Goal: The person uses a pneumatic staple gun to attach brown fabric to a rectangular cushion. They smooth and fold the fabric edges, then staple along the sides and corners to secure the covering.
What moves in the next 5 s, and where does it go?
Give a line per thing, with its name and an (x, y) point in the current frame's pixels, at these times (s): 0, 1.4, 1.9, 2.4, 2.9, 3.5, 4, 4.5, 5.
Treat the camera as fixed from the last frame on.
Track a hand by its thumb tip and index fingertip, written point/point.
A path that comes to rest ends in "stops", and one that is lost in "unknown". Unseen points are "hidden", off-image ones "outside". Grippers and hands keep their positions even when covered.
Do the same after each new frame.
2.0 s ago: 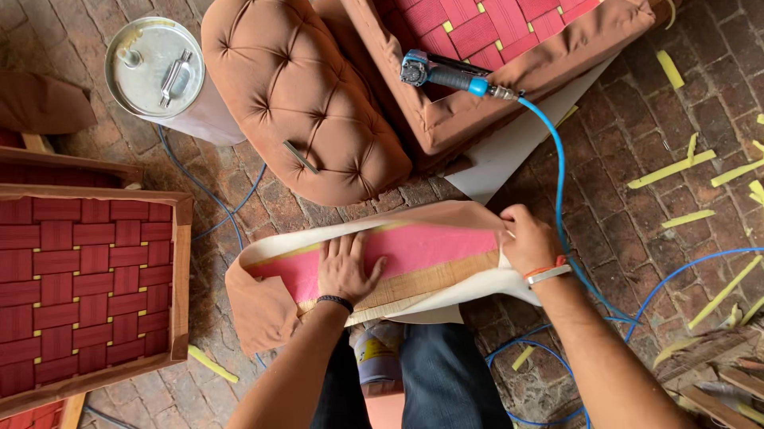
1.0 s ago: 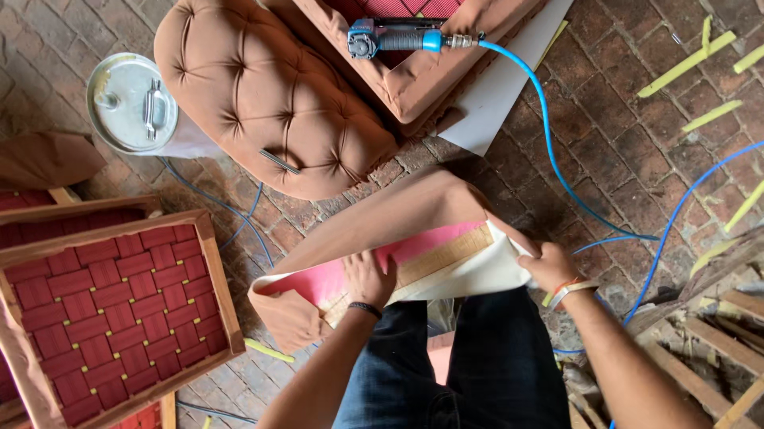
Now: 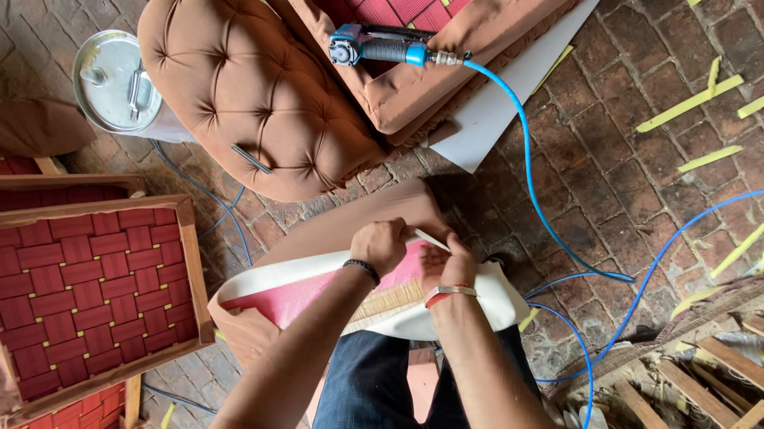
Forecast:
blue pneumatic staple gun: (375, 48) (375, 48) (375, 48) (375, 48) (375, 48) (372, 46) (396, 103) (487, 304) (481, 309)
cushion with loose brown fabric cover: (358, 274) (354, 257) (366, 261) (374, 260) (364, 261) (356, 256) (353, 260) stops
left hand: (410, 234)/(404, 234) (405, 264)/(412, 265) (418, 221)/(426, 206) (435, 237)/(445, 207) (446, 282)/(455, 243) (462, 277)/(468, 236) (459, 275)/(467, 231) (455, 278)/(466, 229) (457, 282)/(468, 228)
right hand: (454, 239)/(440, 236) (457, 230)/(446, 225) (451, 250)/(454, 249) (444, 265)/(444, 277) (447, 286)/(445, 295) (385, 87)/(389, 25) (416, 130)/(405, 92) (483, 321)/(491, 309) (479, 322)/(487, 312)

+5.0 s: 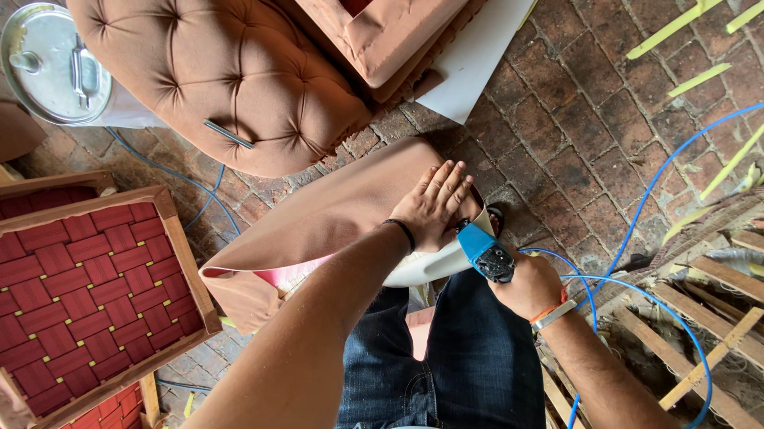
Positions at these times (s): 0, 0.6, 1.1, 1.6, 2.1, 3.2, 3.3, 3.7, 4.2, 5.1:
blue pneumatic staple gun: (489, 255) (479, 251) (490, 227) (395, 141) (159, 35) (153, 43) stops
cushion with loose brown fabric cover: (349, 229) (345, 229) (346, 227) (347, 221) (351, 212) (306, 208) (306, 213) stops
left hand: (461, 232)/(468, 175) (438, 249)/(422, 194) (357, 236)/(316, 207) (368, 234)/(324, 191) (379, 250)/(350, 195) (246, 247)/(239, 242) (246, 253)/(241, 246) (265, 229)/(267, 228) (264, 243)/(272, 240) (263, 273)/(249, 265)
right hand: (488, 268)/(495, 258) (481, 265)/(488, 258) (488, 242)/(502, 241) (419, 173)/(399, 125) (194, 62)/(145, 29) (278, 232)/(272, 227) (273, 245)/(265, 231) (275, 221)/(269, 222) (270, 244)/(270, 236) (295, 254)/(296, 254)

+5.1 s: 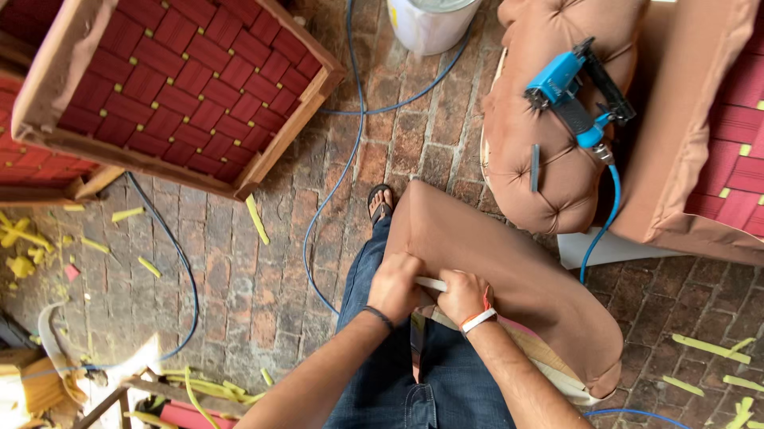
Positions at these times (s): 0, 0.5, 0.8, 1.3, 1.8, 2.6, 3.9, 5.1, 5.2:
blue pneumatic staple gun: (573, 98) (573, 98) (573, 98) (573, 98) (573, 98) (573, 98) (573, 98) (577, 69) (563, 104)
cushion with loose brown fabric cover: (499, 286) (487, 279) (482, 270) (484, 268) (485, 265) (476, 261) (477, 268) stops
left hand: (420, 280)/(419, 265) (403, 270)/(401, 263) (407, 275)/(410, 260) (425, 244)/(419, 254) (420, 247)/(422, 251) (404, 261)/(402, 271) (392, 263)/(396, 275) stops
right hand: (442, 283)/(441, 283) (436, 275)/(432, 257) (421, 274)/(418, 274) (427, 273)/(425, 275) (418, 246)/(407, 241) (403, 251)/(404, 244) (510, 141)/(521, 130) (549, 99)/(574, 67) (541, 139)/(551, 115)

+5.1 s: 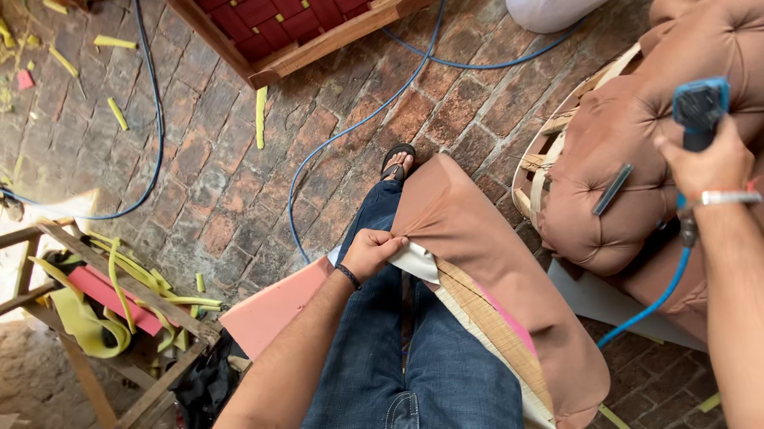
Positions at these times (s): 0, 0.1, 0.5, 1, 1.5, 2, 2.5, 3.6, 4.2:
blue pneumatic staple gun: (701, 125) (671, 154) (457, 267) (449, 261) (448, 271) (433, 270) (454, 300) (686, 155) (665, 189)
cushion with loose brown fabric cover: (495, 284) (493, 281) (487, 280) (484, 274) (478, 274) (478, 262) (487, 271) (499, 312) (504, 331)
left hand: (411, 237)/(403, 255) (411, 236)/(401, 256) (411, 237)/(400, 256) (412, 237)/(409, 254) (412, 245)/(410, 253) (406, 248)/(406, 250) (403, 242)/(400, 242) (484, 282)/(485, 247) (469, 320)/(488, 281)
right hand: (656, 142)/(702, 121) (632, 180)/(655, 160) (474, 287)/(448, 247) (464, 287)/(448, 252) (461, 291)/(448, 259) (443, 296)/(440, 268) (464, 323)/(461, 294) (640, 167)/(699, 119) (500, 332)/(527, 326)

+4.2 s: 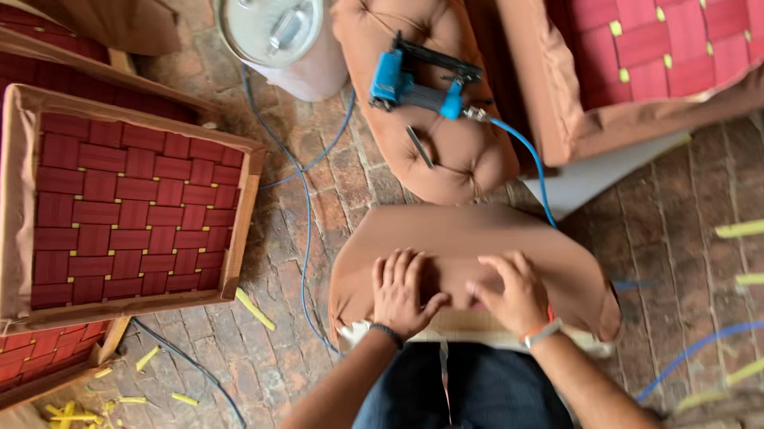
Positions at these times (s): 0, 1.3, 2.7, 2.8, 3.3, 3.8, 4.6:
blue pneumatic staple gun: (418, 86) (418, 86) (418, 86) (418, 86) (414, 87) (518, 285) (474, 363)
left hand: (445, 292)/(426, 253) (446, 311)/(453, 305) (461, 313)/(476, 268) (464, 320)/(478, 274) (472, 322)/(484, 276) (472, 324)/(485, 276) (455, 335)/(482, 280)
right hand: (467, 278)/(478, 254) (477, 300)/(465, 287) (456, 325)/(458, 326) (462, 319)/(465, 322) (408, 113)/(407, 62) (517, 304)/(518, 260) (480, 384)/(482, 353)

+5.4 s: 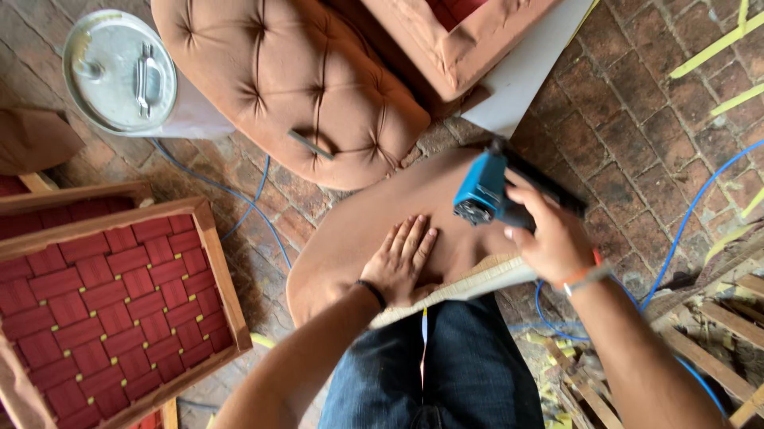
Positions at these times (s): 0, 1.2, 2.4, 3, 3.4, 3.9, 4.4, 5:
blue pneumatic staple gun: (504, 193) (462, 56) (462, 56) (458, 43) (498, 151) (544, 269) (527, 279) (528, 280)
cushion with loose brown fabric cover: (424, 238) (447, 246) (437, 239) (413, 235) (416, 242) (431, 246) stops
left hand: (439, 288)/(429, 228) (448, 195)/(450, 178) (482, 253)/(491, 213) (494, 250)/(494, 206) (498, 255)/(503, 210) (502, 265)/(507, 211) (502, 276)/(507, 214) (467, 244)/(470, 200)
right hand: (509, 228)/(514, 192) (492, 270)/(498, 262) (475, 269)/(471, 298) (434, 74)/(454, 12) (508, 174)/(515, 148) (543, 296)/(557, 295) (520, 307)/(532, 301) (517, 312)/(524, 317)

